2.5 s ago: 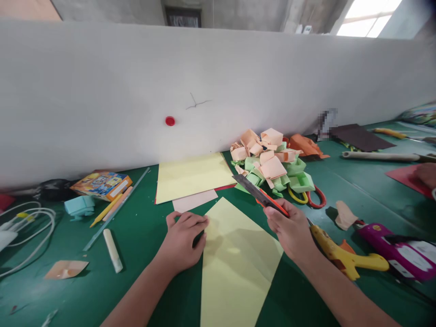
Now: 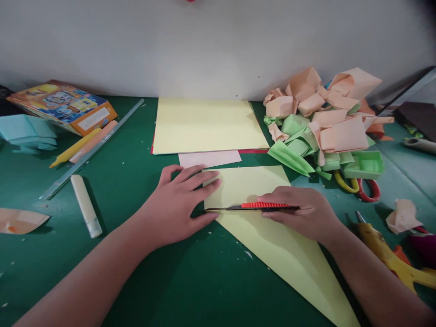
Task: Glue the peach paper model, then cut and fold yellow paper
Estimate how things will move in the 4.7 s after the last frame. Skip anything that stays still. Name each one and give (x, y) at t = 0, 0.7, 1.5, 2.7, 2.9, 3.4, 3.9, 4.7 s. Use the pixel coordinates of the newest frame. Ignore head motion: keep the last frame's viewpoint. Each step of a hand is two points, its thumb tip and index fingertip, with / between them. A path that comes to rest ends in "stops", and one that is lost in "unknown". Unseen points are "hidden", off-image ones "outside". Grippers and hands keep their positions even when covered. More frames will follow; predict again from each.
folded yellow paper: (276, 238) (276, 239) (279, 241) (280, 239) (282, 240) (281, 240) (284, 240) (285, 240)
left hand: (216, 213)/(223, 184) (217, 213)/(223, 186) (216, 213)/(220, 185) (233, 217)/(228, 182) (233, 217)/(228, 183) (234, 217)/(227, 182) (233, 216)/(231, 183) (232, 214)/(231, 182)

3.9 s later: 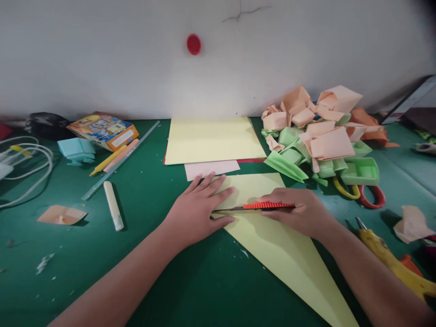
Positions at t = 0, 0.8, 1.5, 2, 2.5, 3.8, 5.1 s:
red utility knife: (258, 206) (257, 206) (258, 205) (257, 206) (258, 204) (263, 204) (266, 204)
right hand: (262, 210)/(254, 202) (263, 210)/(255, 201) (264, 209)/(256, 201) (265, 208)/(257, 200) (266, 208)/(256, 198) (269, 208)/(259, 199) (274, 206)/(264, 199)

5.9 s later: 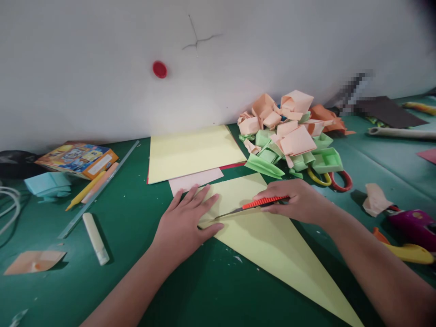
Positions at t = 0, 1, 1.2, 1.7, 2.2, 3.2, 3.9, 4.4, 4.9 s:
red utility knife: (255, 204) (258, 203) (258, 202) (260, 200) (262, 199) (264, 198) (250, 208) (247, 216) (248, 216)
folded yellow paper: (272, 239) (272, 238) (272, 239) (272, 239) (271, 238) (268, 234) (242, 253) (244, 259) (246, 261)
left hand: (221, 224)/(217, 195) (221, 223)/(217, 195) (221, 222)/(217, 195) (220, 222)/(216, 195) (219, 222)/(216, 194) (218, 223)/(215, 195) (197, 234)/(202, 205) (216, 252)/(212, 198) (217, 252)/(212, 199)
right hand: (262, 206)/(254, 200) (265, 206)/(257, 197) (266, 205)/(258, 196) (267, 204)/(259, 195) (270, 203)/(262, 195) (272, 202)/(264, 194) (254, 214)/(245, 204) (254, 218)/(244, 209) (255, 219)/(244, 209)

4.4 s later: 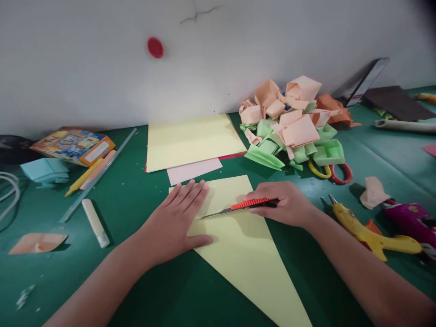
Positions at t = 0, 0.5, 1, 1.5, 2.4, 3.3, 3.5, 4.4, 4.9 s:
red utility knife: (244, 205) (244, 205) (244, 206) (244, 205) (248, 203) (252, 203) (252, 203) (257, 201) (262, 201)
right hand: (251, 208)/(241, 199) (251, 208)/(241, 198) (250, 208)/(240, 198) (250, 208)/(240, 198) (255, 206)/(245, 198) (260, 205)/(249, 197) (261, 205)/(250, 197) (267, 204)/(255, 196) (271, 204)/(260, 197)

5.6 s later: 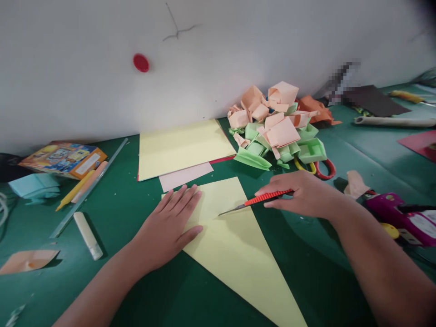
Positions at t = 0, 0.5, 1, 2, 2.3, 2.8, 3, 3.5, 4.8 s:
red utility knife: (258, 200) (261, 199) (264, 197) (271, 194) (274, 194) (280, 191) (282, 191) (287, 189) (255, 232)
folded yellow paper: (233, 246) (233, 247) (233, 247) (232, 245) (233, 245) (232, 245) (232, 245) (231, 245) (236, 255)
right hand: (266, 202)/(255, 196) (269, 201)/(258, 195) (272, 199)/(263, 192) (281, 197)/(270, 191) (284, 197)/(273, 190) (291, 194)/(280, 188) (293, 194)/(282, 187) (298, 193)/(286, 187) (268, 230)/(253, 222)

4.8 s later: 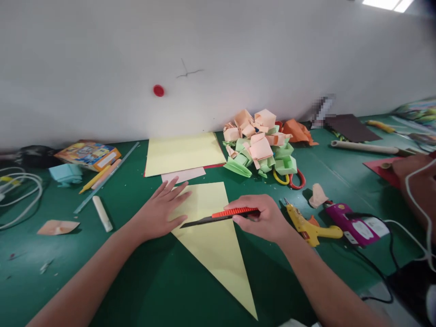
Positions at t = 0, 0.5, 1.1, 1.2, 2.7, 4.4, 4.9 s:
red utility knife: (223, 215) (244, 200) (247, 194) (247, 195) (246, 203) stops
folded yellow paper: (215, 242) (216, 242) (203, 256) (195, 271) (179, 282) (161, 325) (185, 289)
yellow paper strip: hidden hidden (199, 205) (198, 209) (210, 208) (139, 250) (134, 220)
left hand: (186, 214)/(191, 193) (190, 238)/(189, 216) (180, 246)/(187, 221) (174, 244)/(183, 223) (176, 244)/(171, 212) unknown
right hand: (234, 216)/(226, 212) (253, 207)/(243, 193) (251, 203)/(256, 179) (251, 204)/(250, 183) (214, 237)/(208, 212) (159, 313)/(142, 260) (203, 289)/(191, 240)

